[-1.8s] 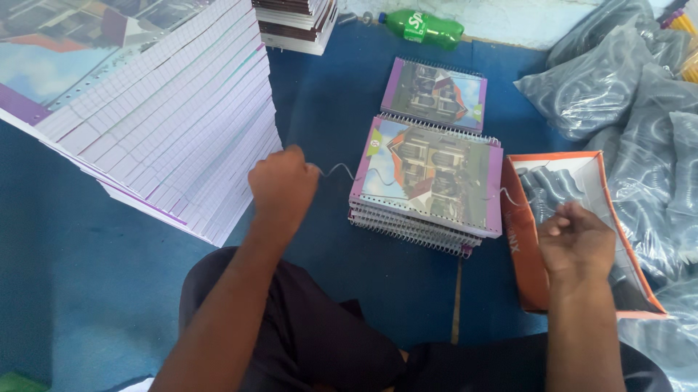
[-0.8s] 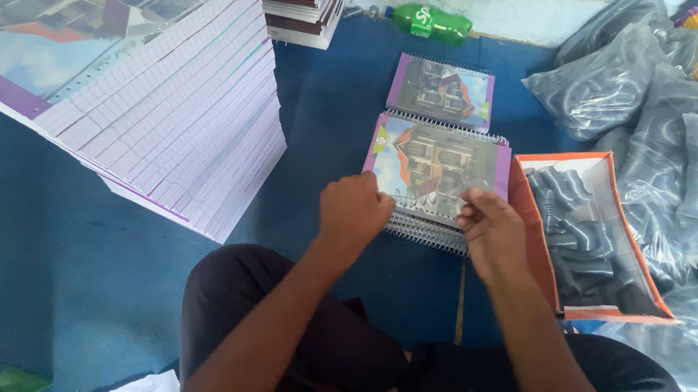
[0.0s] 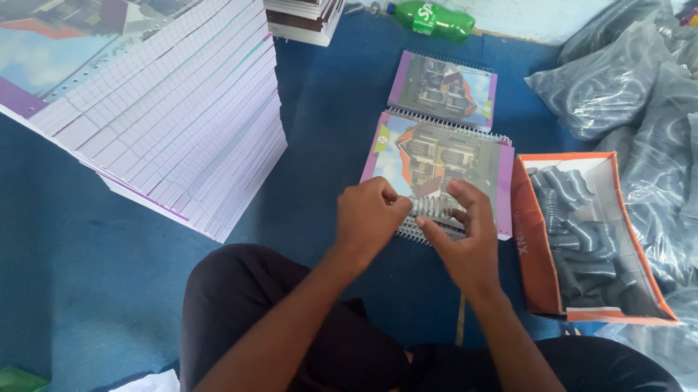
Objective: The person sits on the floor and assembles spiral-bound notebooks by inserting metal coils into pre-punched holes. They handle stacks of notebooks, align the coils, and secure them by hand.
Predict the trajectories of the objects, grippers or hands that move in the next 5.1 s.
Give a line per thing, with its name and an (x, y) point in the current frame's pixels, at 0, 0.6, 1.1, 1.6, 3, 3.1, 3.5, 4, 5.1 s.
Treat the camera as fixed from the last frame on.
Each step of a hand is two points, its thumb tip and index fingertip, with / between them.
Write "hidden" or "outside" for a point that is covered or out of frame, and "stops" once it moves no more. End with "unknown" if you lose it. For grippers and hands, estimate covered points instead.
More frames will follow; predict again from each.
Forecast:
metal spiral coil: (432, 207) (428, 210) (412, 190) (428, 188) (422, 200) (422, 200) (425, 203) (425, 205) (429, 202)
left hand: (404, 199)/(393, 200) (423, 207)/(412, 208) (430, 209)/(419, 210) (434, 212)/(436, 199) (409, 198)/(408, 190) (405, 198)/(406, 191) (410, 200)/(414, 184) (410, 203)/(414, 194) (377, 186)/(370, 179)
right hand: (423, 222)/(451, 185) (439, 212)/(436, 203) (436, 219)/(428, 202) (442, 208)/(439, 201) (437, 223)/(436, 222) (436, 224)/(434, 224) (440, 223)/(437, 222) (440, 221)/(436, 220) (483, 205)/(480, 208)

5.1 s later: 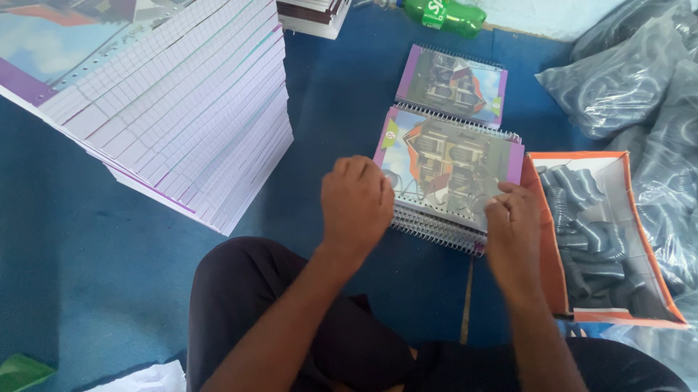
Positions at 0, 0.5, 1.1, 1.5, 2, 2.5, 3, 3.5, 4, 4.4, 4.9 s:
left hand: (386, 182)/(379, 176) (342, 159)/(335, 158) (377, 176)/(370, 180) (414, 195)/(403, 201) (431, 201)/(425, 205) (435, 205)/(428, 209) (435, 207)/(433, 210) (417, 202)/(416, 194) (426, 203)/(422, 192) (416, 200)/(415, 192) (413, 196)/(407, 193)
right hand: (493, 204)/(489, 207) (564, 205)/(556, 202) (523, 200)/(524, 199) (465, 206)/(482, 197) (432, 220)/(441, 202) (438, 219)/(443, 211) (435, 221)/(441, 212) (449, 213)/(453, 210) (444, 220)/(444, 220) (439, 225)/(442, 227) (445, 220)/(446, 222)

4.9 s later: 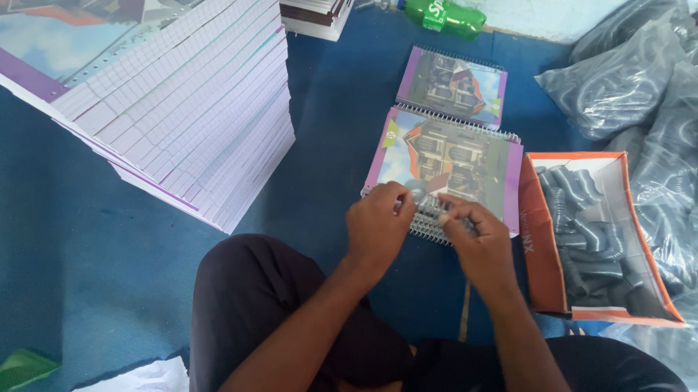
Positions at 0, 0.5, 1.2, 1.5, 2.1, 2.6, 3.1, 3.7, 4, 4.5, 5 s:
metal spiral coil: (428, 203) (441, 192) (446, 171) (441, 194) (428, 212) (437, 206) (451, 203) (455, 206) (455, 206) (459, 175) (469, 192)
left hand: (410, 195)/(405, 193) (365, 169)/(352, 172) (320, 147)/(310, 156) (390, 176)/(378, 180) (416, 189)/(407, 191) (438, 206)/(425, 215) (445, 209)/(436, 199) (432, 199)/(432, 201) (402, 181)/(395, 181) (318, 138)/(313, 142) (260, 133)/(260, 140)
right hand: (443, 219)/(443, 221) (526, 201)/(520, 202) (617, 208)/(612, 199) (493, 206)/(496, 207) (448, 210)/(455, 197) (447, 202)/(445, 199) (461, 209)/(458, 208) (484, 215)/(479, 217) (522, 211)/(511, 206) (624, 215)/(615, 209) (670, 238)/(647, 232)

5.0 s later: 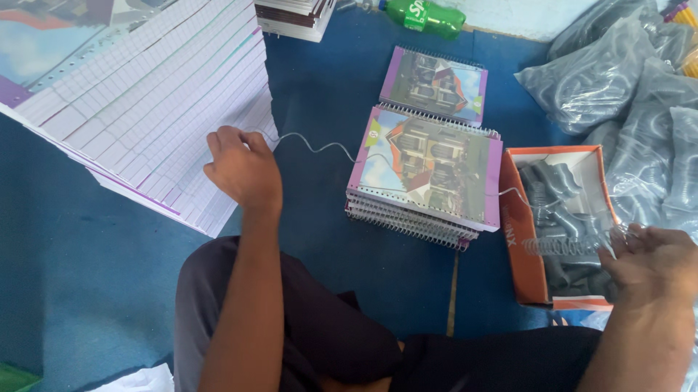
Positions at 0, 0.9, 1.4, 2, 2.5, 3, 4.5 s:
metal spiral coil: (458, 187) (423, 174) (425, 177) (420, 197) (414, 196) (414, 220) (422, 222)
left hand: (247, 132)/(248, 139) (396, 171)/(400, 167) (398, 181)/(400, 174) (377, 184)/(387, 166) (397, 204)/(391, 222) (418, 217)/(419, 190) (418, 221)/(417, 208)
right hand: (653, 229)/(631, 224) (444, 170)/(439, 177) (460, 172)/(460, 165) (449, 201)/(445, 192) (437, 211)/(437, 201) (422, 219)/(420, 208) (441, 207)/(435, 213)

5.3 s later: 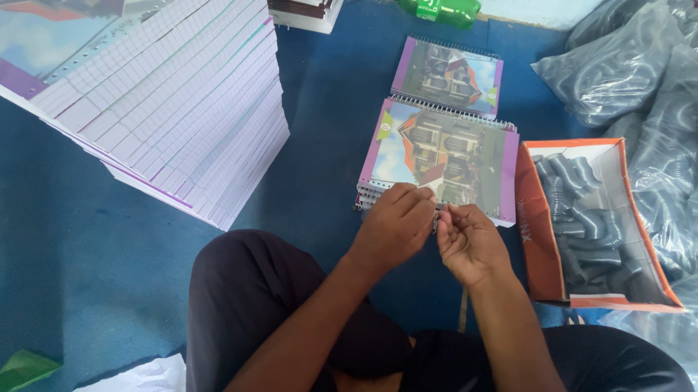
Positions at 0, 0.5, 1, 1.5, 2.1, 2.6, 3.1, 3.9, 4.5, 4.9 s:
metal spiral coil: (436, 213) (413, 203) (312, 198) (309, 199) (304, 205) (302, 206) (300, 208) (302, 203) (295, 188) (290, 200)
left hand: (433, 216)/(433, 204) (418, 214)/(421, 184) (353, 188)/(353, 172) (349, 184)/(346, 150) (351, 188)/(343, 153) (350, 188)/(344, 161) (351, 184)/(349, 183) (345, 167)/(339, 169) (312, 125)/(308, 130) (308, 130)/(304, 135)
right hand: (456, 205)/(450, 208) (444, 203)/(433, 210) (420, 211)/(413, 216) (394, 209)/(386, 214) (380, 195)/(373, 203) (373, 183)/(369, 193) (373, 184)/(369, 192) (383, 306)/(381, 312) (360, 248)/(356, 240) (344, 246)/(346, 231)

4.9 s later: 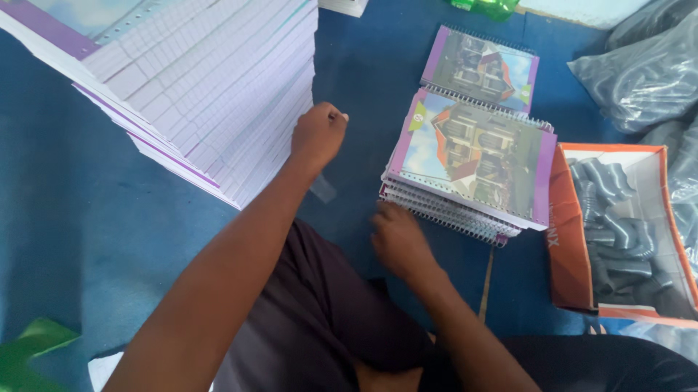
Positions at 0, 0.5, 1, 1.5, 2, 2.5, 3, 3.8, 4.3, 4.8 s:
metal spiral coil: (321, 185) (325, 183) (329, 188) (328, 191) (325, 190) (334, 193) (340, 198) (334, 188) (332, 192) (330, 193)
left hand: (346, 114)/(340, 119) (355, 121)/(349, 126) (363, 128)/(356, 132) (366, 129)/(359, 133) (367, 128)/(360, 133) (388, 116)/(378, 137) (395, 131)/(390, 156) (377, 172)/(380, 164) (378, 176)/(379, 169) (378, 178)/(379, 173)
right hand: (372, 237)/(375, 221) (408, 269)/(412, 255) (479, 231)/(494, 216) (541, 278)/(555, 304) (667, 278)/(692, 294) (544, 218)/(549, 218) (385, 188)/(383, 180) (410, 185)/(411, 179) (425, 180)/(431, 165) (424, 181)/(429, 168)

